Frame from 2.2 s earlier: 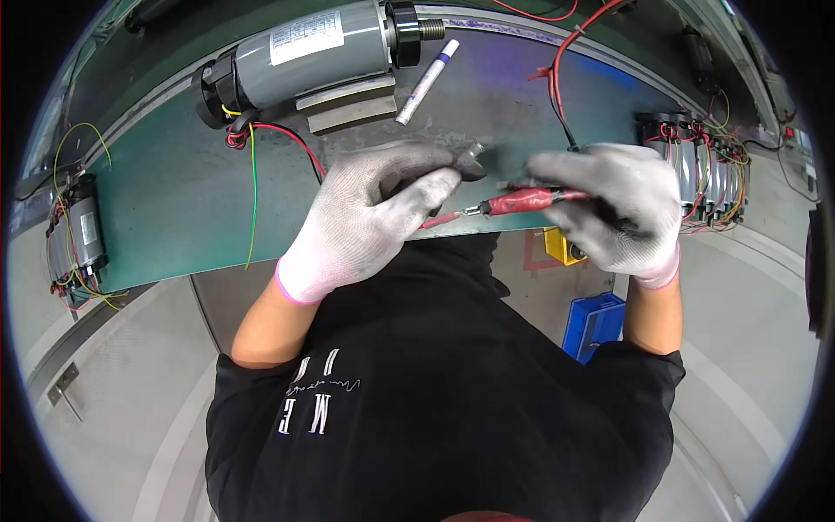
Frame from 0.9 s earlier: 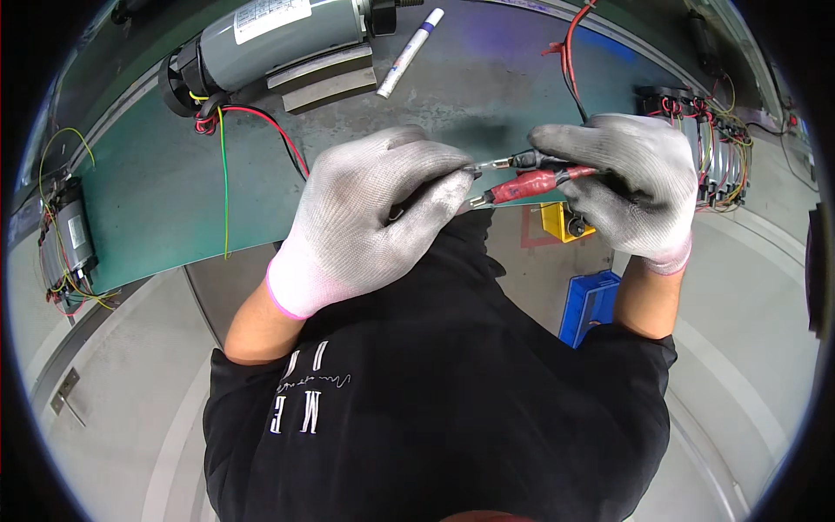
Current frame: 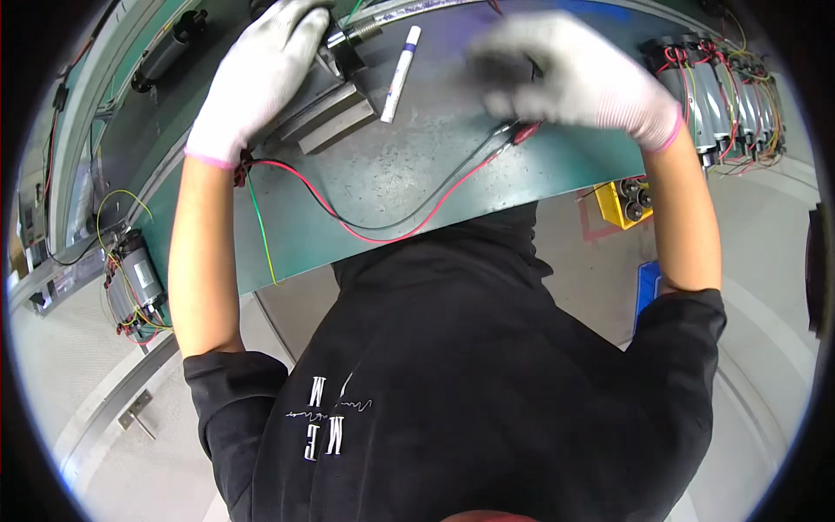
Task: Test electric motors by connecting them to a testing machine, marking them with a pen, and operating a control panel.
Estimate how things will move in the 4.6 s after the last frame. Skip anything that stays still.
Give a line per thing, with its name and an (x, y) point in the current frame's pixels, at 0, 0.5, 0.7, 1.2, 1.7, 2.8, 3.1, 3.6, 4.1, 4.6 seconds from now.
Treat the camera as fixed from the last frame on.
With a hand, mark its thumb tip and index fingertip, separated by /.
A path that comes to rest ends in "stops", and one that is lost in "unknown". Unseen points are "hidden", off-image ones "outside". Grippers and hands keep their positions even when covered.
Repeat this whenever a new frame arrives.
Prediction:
gray cylindrical motor with wires: (298, 72) (283, 92) (281, 93) (278, 95) (289, 89) (290, 89) (290, 88) (285, 87) (285, 87) (274, 98)
white marker pen with purple band: (401, 74) (401, 74) (401, 74) (401, 74) (401, 74) (401, 74) (401, 74) (401, 74) (401, 74) (472, 28)
red and black alligator clip test leads: (519, 132) (519, 132) (519, 132) (519, 132) (519, 132) (519, 132) (519, 132) (549, 110) outside outside
left hand: (330, 19)/outside (308, 42)/(287, 45) (306, 34)/(284, 51) (308, 29)/(288, 63) (316, 26)/(289, 57) (332, 31)/(302, 56) (332, 36)/(304, 60) (458, 254)/(460, 215) (358, 82)/(325, 37) (358, 58)/(330, 8)

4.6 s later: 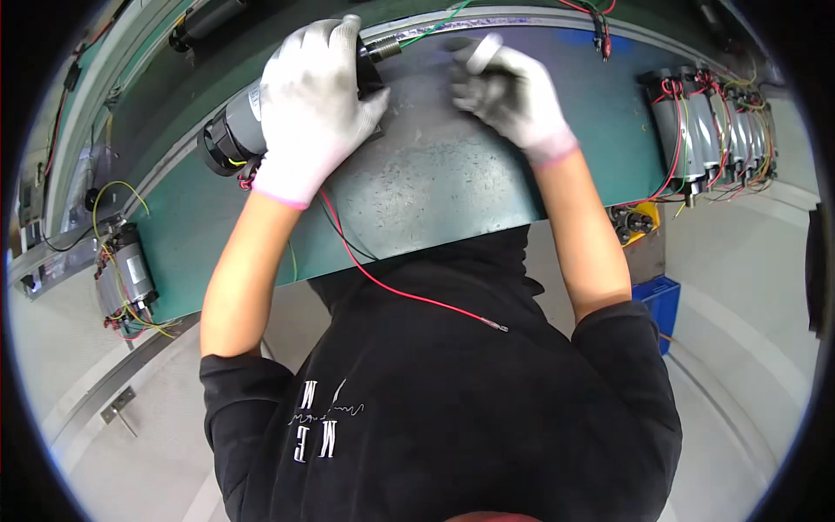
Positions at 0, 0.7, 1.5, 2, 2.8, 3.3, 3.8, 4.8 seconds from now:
gray cylindrical motor with wires: (287, 107) (277, 107) (277, 107) (277, 107) (296, 111) (292, 104) (250, 110) (156, 147)
white marker pen with purple band: (483, 55) (180, 172) (191, 181) (152, 218) (516, 127) (524, 134) (523, 127) (506, 119)
white and purple pen cap: hidden (291, 209) (287, 209) (234, 196) hidden hidden hidden hidden
left hand: (371, 75)/(350, 23) (294, 214)/(286, 209) (293, 223)/(279, 204) (243, 212)/(236, 193) (370, 94)/(349, 35) (367, 93)/(365, 23) (261, 84)/(270, 53) (126, 133)/(140, 118)
right hand: (462, 61)/(438, 53) (206, 157)/(210, 137) (235, 168)/(241, 142) (189, 198)/(199, 157) (501, 125)/(496, 108) (493, 136)/(488, 116) (504, 125)/(500, 107) (526, 128)/(530, 102)

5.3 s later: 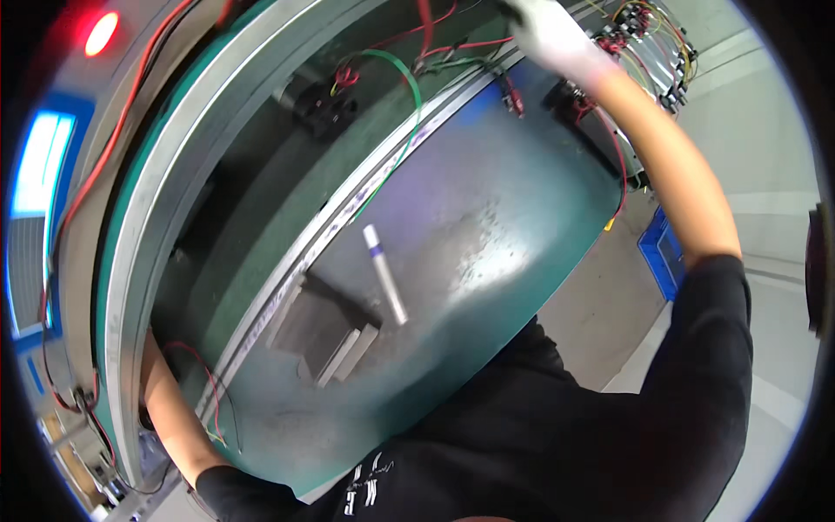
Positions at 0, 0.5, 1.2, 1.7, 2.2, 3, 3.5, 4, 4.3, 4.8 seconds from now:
gray cylindrical motor with wires: hidden hidden (600, 68) (644, 509) outside (294, 362) (297, 371) stops
red and black alligator clip test leads: (513, 98) (513, 98) (513, 98) (513, 98) (513, 98) (513, 98) (513, 98) (524, 205) (512, 286) (508, 316)
left hand: (157, 269)/(151, 265) (166, 277)/(151, 276) (310, 475)/(295, 464) outside outside (304, 394)/(236, 407) (495, 380)/(489, 375) (472, 333)/(482, 311) (446, 383)/(465, 362) (429, 403)/(461, 398)
right hand: (509, 22)/(504, 14) outside (633, 102)/(613, 104) unknown

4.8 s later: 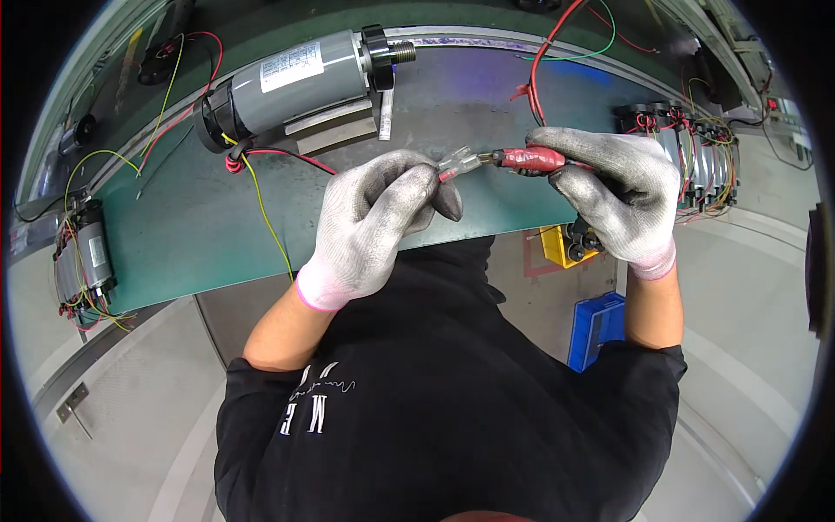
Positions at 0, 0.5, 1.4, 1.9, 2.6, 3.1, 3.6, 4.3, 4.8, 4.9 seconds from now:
gray cylindrical motor with wires: (295, 86) (295, 86) (295, 86) (309, 77) (294, 89) (300, 86) (305, 83) (293, 84) stops
red and black alligator clip test leads: (531, 161) (523, 193) (477, 200) (543, 189) stops
left hand: (421, 170)/(446, 199) (433, 182)/(446, 206) (421, 171)/(423, 148) (362, 25)/(366, 8) (326, 47)/(314, 43) (329, 39)/(304, 55) (317, 37)/(293, 53) (348, 38)/(312, 58) stops
right hand: (563, 179)/(545, 135) (546, 204)/(539, 155) (515, 202)/(494, 165) (534, 25)/outside (425, 74)/(418, 62) (405, 112)/(411, 111) (389, 117)/(401, 109) unknown

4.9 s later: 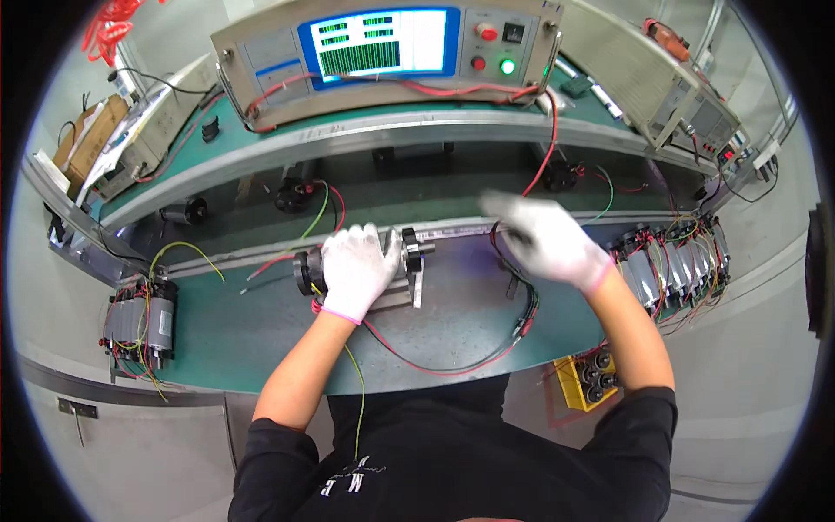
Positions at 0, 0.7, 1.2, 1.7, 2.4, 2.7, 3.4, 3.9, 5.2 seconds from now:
gray cylindrical motor with wires: (357, 262) (356, 262) (361, 263) (359, 263) (364, 268) (361, 267) (313, 278) stops
white marker pen with purple band: (419, 284) (419, 284) (419, 284) (421, 292) (424, 301) (469, 266) (333, 286) (244, 299) (259, 284)
white and purple pen cap: hidden hidden hidden hidden hidden hidden (312, 342) (310, 344) (351, 313)
red and black alligator clip test leads: (524, 325) (524, 325) (529, 328) (544, 301) (561, 265) stops
left hand: (393, 236)/(368, 245) (390, 233)/(367, 241) (403, 237)/(385, 236) (447, 321)/(451, 282) (418, 270)/(404, 231) (412, 269)/(410, 230) (315, 346)/(311, 330) (308, 357)/(307, 338) (361, 333)/(342, 304)
right hand: (512, 230)/(489, 202) (485, 131)/(469, 75) (547, 327)/(529, 309) (505, 264)/(486, 244) (414, 279)/(417, 267) (466, 249)/(455, 247) (303, 236)/(311, 229) (291, 289)/(297, 275) (335, 315)/(337, 292)

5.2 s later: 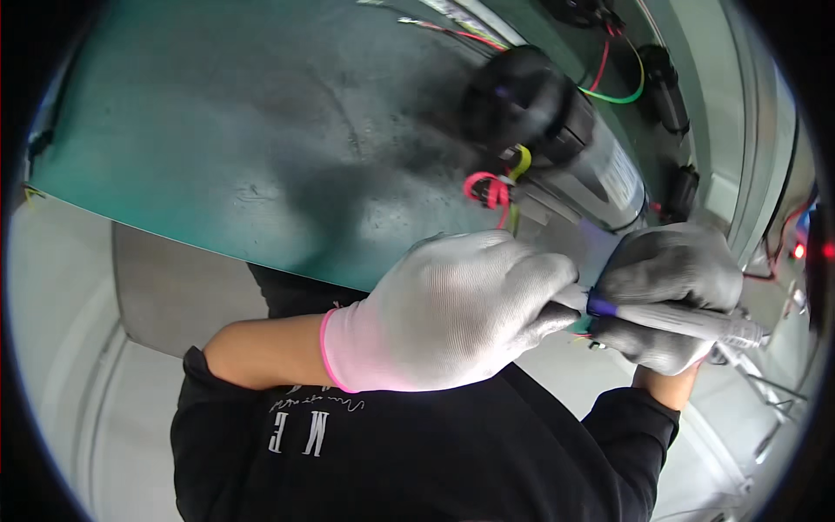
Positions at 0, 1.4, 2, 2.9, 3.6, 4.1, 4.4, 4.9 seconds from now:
gray cylindrical motor with wires: (564, 137) (577, 156) outside (668, 85) stops
gray cylindrical motor with wires: hidden hidden hidden hidden (652, 406) (577, 439) (599, 418) (622, 496)
white marker pen with purple band: (665, 317) (603, 302) (590, 248) stops
left hand: (557, 332)/(575, 277) outside outside outside (607, 371)/(632, 318) (548, 397)/(622, 339) (577, 331)/(612, 273) (443, 505)/(546, 427)
right hand: (593, 341)/(611, 287) (561, 257)/(570, 240) (556, 251)/(568, 233) (652, 128)/(650, 129) (613, 394)/(638, 369) (570, 387)/(547, 339) (548, 354)/(608, 310) (569, 410)/(645, 380)

